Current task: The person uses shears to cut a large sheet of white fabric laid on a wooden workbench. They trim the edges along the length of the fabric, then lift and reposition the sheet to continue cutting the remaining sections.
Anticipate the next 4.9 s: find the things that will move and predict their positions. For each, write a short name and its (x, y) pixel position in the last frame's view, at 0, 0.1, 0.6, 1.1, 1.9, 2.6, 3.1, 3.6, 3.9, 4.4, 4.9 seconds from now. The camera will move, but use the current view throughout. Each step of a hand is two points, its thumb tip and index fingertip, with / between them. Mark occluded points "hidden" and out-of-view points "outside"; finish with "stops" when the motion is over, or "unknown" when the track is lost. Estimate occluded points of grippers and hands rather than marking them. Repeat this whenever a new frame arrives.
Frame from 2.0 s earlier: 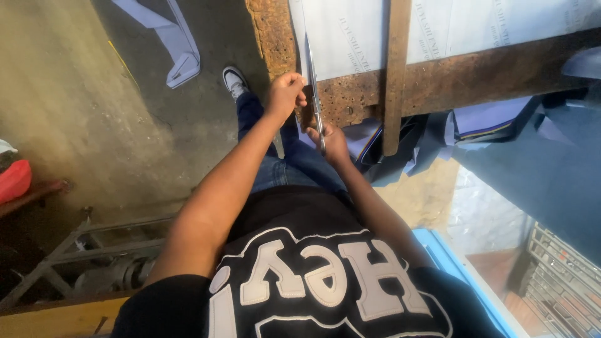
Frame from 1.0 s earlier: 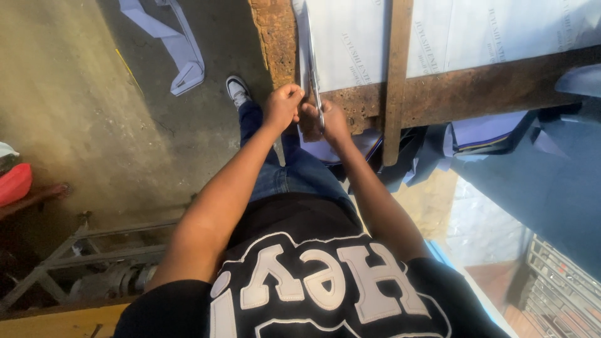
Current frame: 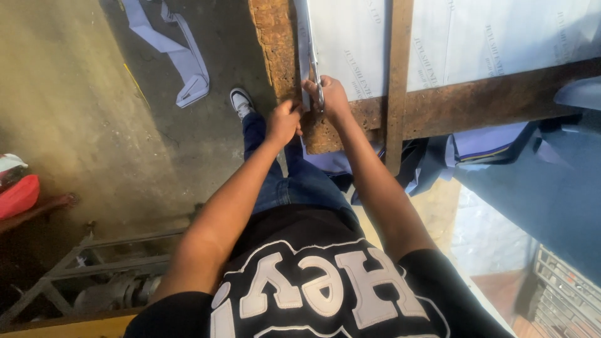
large metal shears: (316, 66) (316, 65) (312, 38) (309, 16) outside outside outside outside outside outside outside
long narrow fabric strip: (303, 61) (303, 61) (303, 76) (302, 73) (299, 63) (298, 52) (298, 45) (296, 41) (296, 34) outside outside
left hand: (300, 107)/(303, 107) (301, 107)/(304, 107) (303, 107)/(304, 107) (301, 107)/(305, 112) (301, 106)/(304, 118) (300, 108)/(300, 120) (300, 108)/(297, 120) (299, 105)/(296, 118) (257, 85)/(259, 86) outside outside
right hand: (302, 81)/(311, 91) (302, 82)/(312, 92) (297, 54)/(306, 64) (295, 33)/(307, 44) (291, 0)/(298, 13) outside outside outside outside outside outside

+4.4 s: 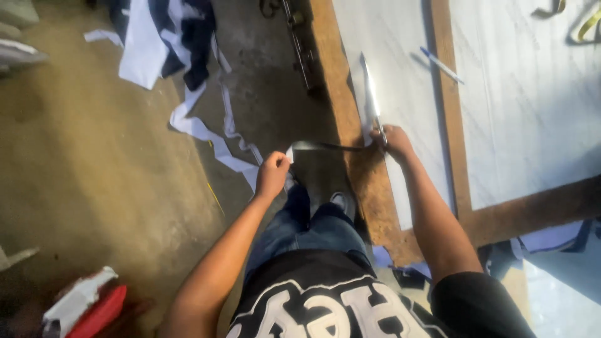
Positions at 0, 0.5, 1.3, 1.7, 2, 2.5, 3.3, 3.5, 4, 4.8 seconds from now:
large metal shears: (377, 115) (380, 115) (377, 121) (376, 96) (374, 101) (371, 84) (365, 64) (365, 62) (360, 46) (353, 29)
long narrow fabric strip: (338, 147) (359, 141) (363, 125) (361, 115) (360, 120) (361, 118) (362, 117) (362, 114) (358, 113) (355, 102)
left hand: (286, 160)/(287, 162) (298, 114)/(297, 116) (352, 62)/(349, 69) (354, 69)/(352, 75) (352, 72)/(350, 78) (353, 69)/(349, 75) (352, 69)/(348, 74) (353, 67)/(348, 72) (347, 74)/(347, 76) (345, 73)/(348, 75)
right hand: (371, 133)/(375, 139) (369, 130)/(374, 134) (369, 134)/(374, 138) (365, 110)/(371, 117) (364, 116)/(371, 122) (361, 99)/(370, 108) (355, 78)/(364, 90) (354, 78)/(365, 89) (351, 60)/(361, 73) (346, 45)/(353, 56)

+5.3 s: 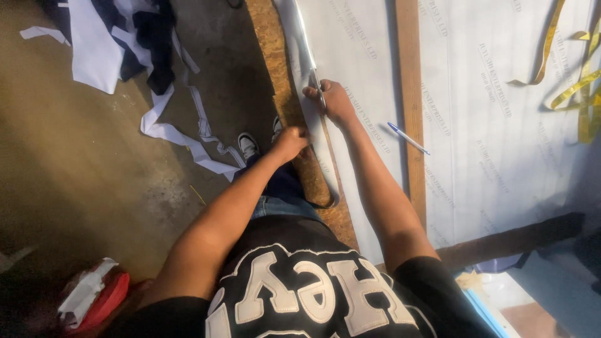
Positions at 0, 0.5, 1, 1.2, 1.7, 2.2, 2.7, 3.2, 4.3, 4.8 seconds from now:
large metal shears: (313, 69) (310, 59) (307, 44) (304, 28) (302, 14) outside outside outside outside outside
long narrow fabric strip: (321, 150) (319, 142) (317, 132) (316, 127) (314, 117) (310, 107) (282, 84) outside outside outside
left hand: (315, 143)/(314, 144) (317, 144)/(314, 147) (316, 143)/(314, 147) (316, 141)/(314, 147) (316, 139)/(312, 145) (315, 140)/(312, 146) (270, 85)/(270, 86) outside outside outside
right hand: (302, 88)/(314, 96) (302, 79)/(311, 87) (299, 68)/(308, 73) (295, 48)/(303, 57) (294, 40)/(302, 48) (290, 22)/(298, 31) (290, 22)/(299, 31) (284, 21)/(295, 28) (284, 11)/(292, 15) (282, 10)/(292, 18)

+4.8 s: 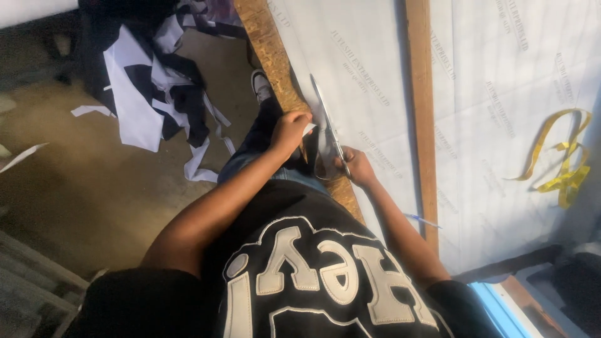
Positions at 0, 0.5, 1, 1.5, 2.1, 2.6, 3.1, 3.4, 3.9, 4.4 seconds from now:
large metal shears: (335, 140) (332, 125) (331, 124) (326, 106) (320, 87) (320, 81) (310, 63) (307, 50) (302, 37) (295, 12)
long narrow fabric strip: (319, 136) (313, 117) (312, 115) (310, 115) (314, 123) (317, 125) (317, 124) (317, 120) (314, 111) (311, 99)
left hand: (308, 115)/(310, 114) (303, 82)/(302, 82) (303, 82)/(303, 87) stops
right hand: (329, 162)/(335, 159) (325, 148)/(330, 143) (324, 150)/(329, 142) (319, 133)/(324, 129) (314, 114)/(320, 112) (311, 108)/(318, 108) (301, 89)/(311, 93) (299, 77)/(309, 81) (297, 67)/(305, 72) (289, 44)/(300, 50)

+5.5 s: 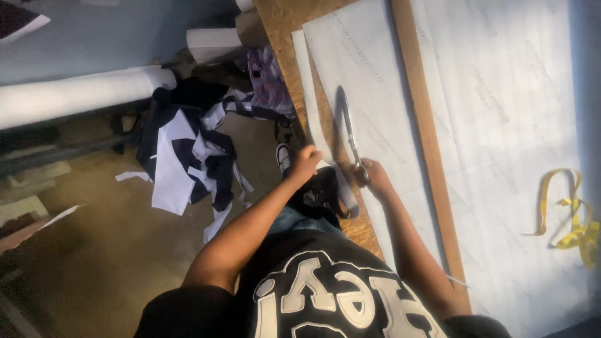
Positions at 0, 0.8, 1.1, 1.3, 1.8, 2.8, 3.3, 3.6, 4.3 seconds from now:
large metal shears: (354, 147) (363, 235) (350, 247) (335, 259) (343, 276) (401, 238) (389, 314) (410, 308) (399, 294)
large white printed fabric sheet: (465, 164) (465, 164) (465, 164) (465, 164) (465, 164) (465, 164) (465, 164) (458, 149) (451, 166)
long narrow fabric strip: (321, 146) outside outside outside stops
long wooden ruler: (430, 150) (430, 150) (430, 150) (418, 188) (409, 176) (553, 158) (578, 166) stops
right hand: (354, 167)/(354, 170) (353, 253)/(355, 251) (333, 259)/(335, 264) (321, 271)/(321, 276) (326, 282)/(321, 291) (393, 245)/(390, 254) (383, 294)/(372, 297) (399, 295)/(390, 297) (399, 278)/(389, 272)

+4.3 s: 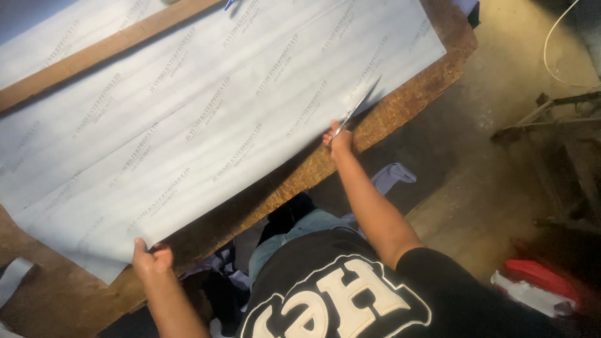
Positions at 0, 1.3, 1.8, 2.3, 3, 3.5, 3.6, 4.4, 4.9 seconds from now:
large metal shears: (350, 115) (367, 110) (376, 125) (393, 157) (410, 155) (372, 94) (360, 88) (348, 104) (372, 108)
large white printed fabric sheet: (197, 103) (179, 75) (190, 86) (215, 130) stops
left hand: (136, 236)/(146, 243) (161, 238)/(167, 246) (179, 251)/(184, 259) (192, 278)/(199, 284) (188, 264)/(193, 262) (241, 272)/(244, 270) (254, 274)/(257, 272) (379, 266)/(375, 264) (484, 237)/(480, 236)
right hand: (332, 120)/(331, 127) (351, 115)/(355, 121) (359, 134)/(361, 139) (376, 164)/(377, 168) (388, 160)/(390, 163) (371, 114)/(379, 119) (366, 111)/(374, 113) (361, 116)/(368, 108) (384, 116)/(385, 107)

